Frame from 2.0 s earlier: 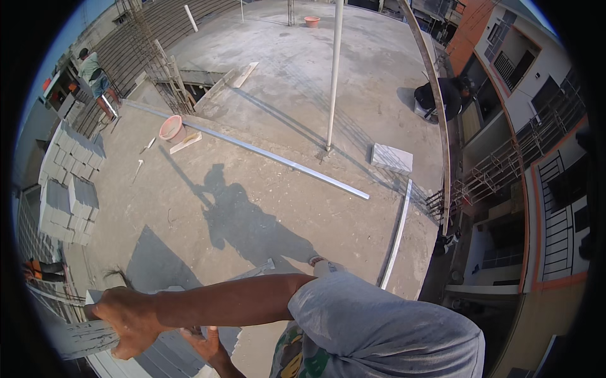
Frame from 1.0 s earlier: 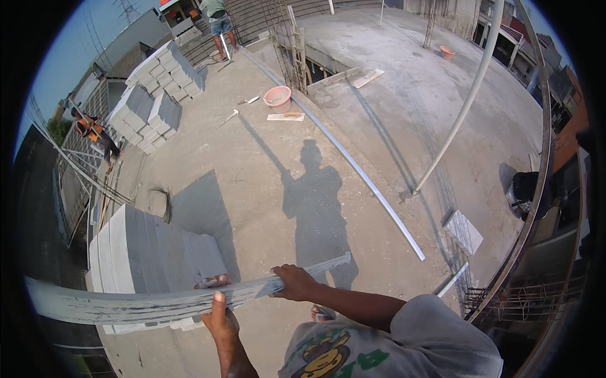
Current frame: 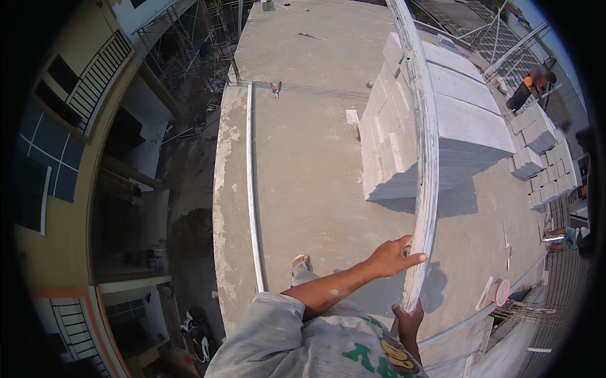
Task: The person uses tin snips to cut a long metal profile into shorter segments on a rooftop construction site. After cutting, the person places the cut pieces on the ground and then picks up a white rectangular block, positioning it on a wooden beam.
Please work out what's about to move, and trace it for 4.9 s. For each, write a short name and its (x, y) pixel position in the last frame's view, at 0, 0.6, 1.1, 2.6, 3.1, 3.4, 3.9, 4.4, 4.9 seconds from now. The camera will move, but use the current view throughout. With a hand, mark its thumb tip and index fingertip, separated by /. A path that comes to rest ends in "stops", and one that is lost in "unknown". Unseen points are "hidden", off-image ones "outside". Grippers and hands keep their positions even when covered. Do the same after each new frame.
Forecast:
narrow metal profile: (427, 184) (371, 182) (370, 206) (336, 167) stops
wide hollow metal profile: (253, 189) (253, 189) (253, 189) (253, 189) (253, 189) (259, 194) (244, 104) outside outside
left hand: (424, 257)/(413, 250) (206, 347)/(211, 349) (300, 285)/(303, 291) (215, 113)/(218, 118) (310, 91)/(318, 92) (298, 88)/(303, 90) (278, 53)/(280, 60) (266, 2)/(261, 1) outside
right hand: (395, 309)/(405, 296) (363, 209)/(367, 203) (359, 220)/(364, 221) (276, 81)/(280, 79) (257, 97)/(250, 99) (259, 107)/(252, 112) (257, 60)/(258, 65) outside/(261, 0) outside

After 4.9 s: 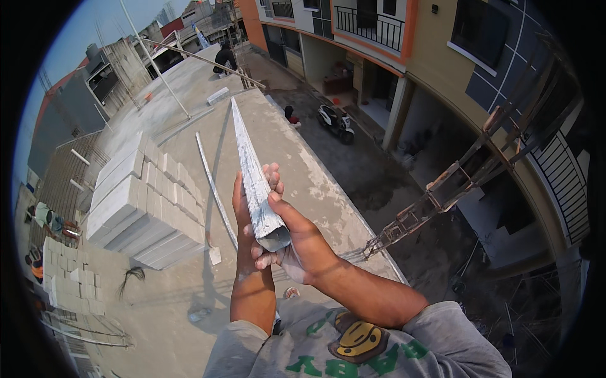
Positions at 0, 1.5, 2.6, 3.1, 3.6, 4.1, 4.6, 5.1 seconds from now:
wide hollow metal profile: (250, 165) (214, 172) (212, 177) (216, 177) (211, 169) (212, 159) (199, 165) (200, 165)
left hand: (235, 177)/(261, 173) (177, 186)/(207, 187) (179, 205)/(206, 203) (181, 208)/(225, 196) (158, 198)/(205, 184) (147, 189)/(196, 175) (140, 196)/(179, 185) (146, 193)/(183, 191)
right hand: (277, 193)/(251, 212) (188, 225)/(203, 210) (182, 259)/(183, 222) (203, 260)/(197, 227) (180, 240)/(180, 209) (164, 225)/(180, 203) (148, 238)/(170, 207) (155, 226)/(171, 208)

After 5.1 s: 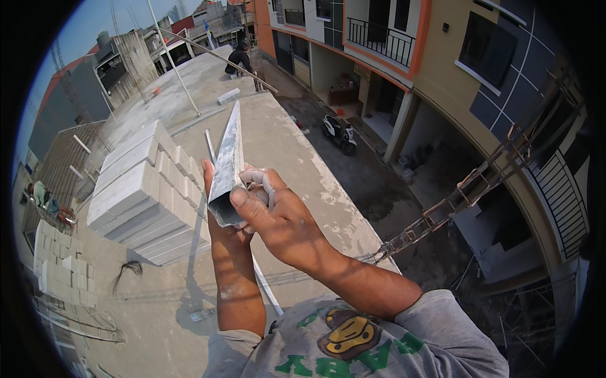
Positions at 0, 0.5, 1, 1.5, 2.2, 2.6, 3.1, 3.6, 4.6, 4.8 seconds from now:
wide hollow metal profile: (228, 156) (229, 154) (228, 154) (232, 159) (254, 185) (266, 187) (266, 196) (275, 233) (292, 257) (285, 236)
red-handled tin snips: (316, 267) (316, 267) (316, 267) (316, 267) (316, 267) (316, 267) (316, 267) (316, 267) (363, 298) (358, 317)
left hand: (201, 165)/(245, 168) (216, 186)/(234, 170) (216, 189)/(231, 169) (200, 180)/(241, 173) (268, 225)/(279, 225) (308, 268)/(305, 267) (311, 288)/(296, 287) (317, 308)/(309, 312) (307, 298)/(316, 304) (297, 280)/(311, 286)
right hand: (234, 194)/(239, 181) (228, 214)/(245, 171) (231, 210)/(242, 171) (233, 215)/(234, 192) (294, 275)/(294, 251) (328, 308)/(326, 292) (341, 294)/(346, 288) (351, 286)/(359, 284) (364, 304)/(364, 306) (368, 330)/(354, 326)

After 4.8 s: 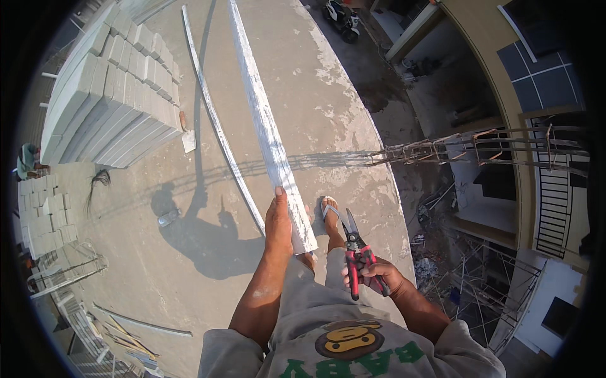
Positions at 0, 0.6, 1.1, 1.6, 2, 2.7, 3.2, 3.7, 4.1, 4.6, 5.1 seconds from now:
wide hollow metal profile: (263, 118) (242, 91) (277, 83) (300, 79) (302, 80) (297, 84) (291, 86) (290, 85) (291, 87) (287, 85) (285, 88)
red-handled tin snips: (358, 253) (354, 326) (375, 296) (381, 279) (386, 279) (383, 285) (377, 285) (375, 282) (376, 284) (370, 279) (375, 283)
left hand: (277, 190)/(296, 196) (257, 184)/(302, 184) (281, 170)/(322, 166) (303, 170)/(344, 171) (304, 170)/(337, 166) (308, 171)/(340, 170) (303, 174)/(337, 173) (296, 174)/(333, 172) (301, 176)/(339, 177) (295, 175)/(326, 172) (294, 179)/(323, 176)
right hand: (367, 273)/(348, 260) (354, 336)/(334, 311) (364, 309)/(351, 290) (369, 300)/(356, 267) (374, 301)/(360, 266) (371, 302)/(360, 273) (366, 303)/(356, 275) (364, 301)/(353, 272) (363, 301)/(355, 274) (359, 300)/(350, 269) (363, 301)/(353, 275)

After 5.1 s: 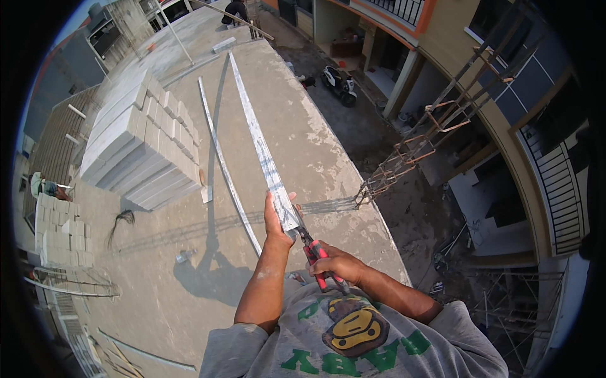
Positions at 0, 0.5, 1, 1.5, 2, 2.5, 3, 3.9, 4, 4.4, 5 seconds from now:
wide hollow metal profile: (259, 139) (261, 140) (262, 136) (263, 140) (265, 140) (267, 141) (267, 141) (267, 143) (267, 143) (267, 142) (277, 135)
red-handled tin snips: (314, 249) (317, 252) (315, 256) (319, 255) (322, 254) (326, 254) (327, 254) (327, 254) (327, 254) (324, 251) (322, 241)
left hand: (267, 193)/(288, 193) (269, 194)/(297, 196) (270, 198)/(295, 200) (273, 199)/(300, 200) (277, 201)/(304, 199) (281, 202)/(308, 201) (281, 201)/(308, 201) (282, 199)/(307, 200) (281, 199)/(307, 200) (281, 199)/(306, 200) (284, 188)/(302, 190)
right hand: (312, 270)/(307, 256) (315, 268)/(310, 259) (310, 271)/(305, 266) (319, 269)/(314, 264) (322, 267)/(317, 268) (323, 269)/(321, 267) (324, 270)/(321, 266) (324, 268)/(321, 265) (324, 267)/(321, 265) (322, 264)/(318, 263) (314, 255)/(314, 258)

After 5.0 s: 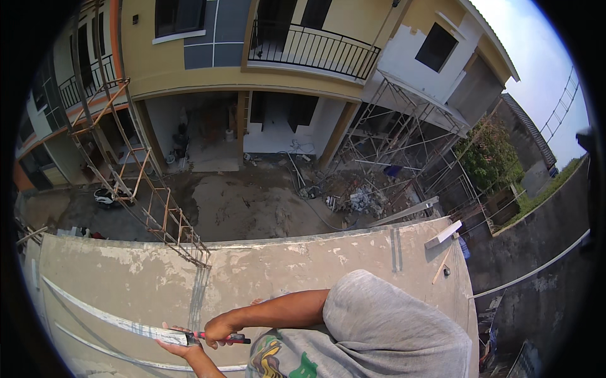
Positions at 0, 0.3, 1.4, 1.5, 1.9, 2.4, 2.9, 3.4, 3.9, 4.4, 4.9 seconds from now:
red-handled tin snips: (205, 335) (207, 337) (218, 336) (218, 336) (218, 337) (218, 337) (215, 338) (215, 336) (214, 336) (217, 332) (214, 339)
left hand: (153, 339)/(161, 322) (146, 329)/(158, 318) (161, 334)/(171, 324) stops
right hand: (215, 348)/(219, 347) (227, 349)/(222, 340) (227, 349)/(224, 340) (228, 349)/(225, 340) (228, 349)/(226, 341) (227, 349)/(227, 342) (224, 349)/(223, 345) (223, 348)/(222, 343) (223, 348)/(225, 343) (227, 344)/(226, 337) (219, 349)/(219, 346)

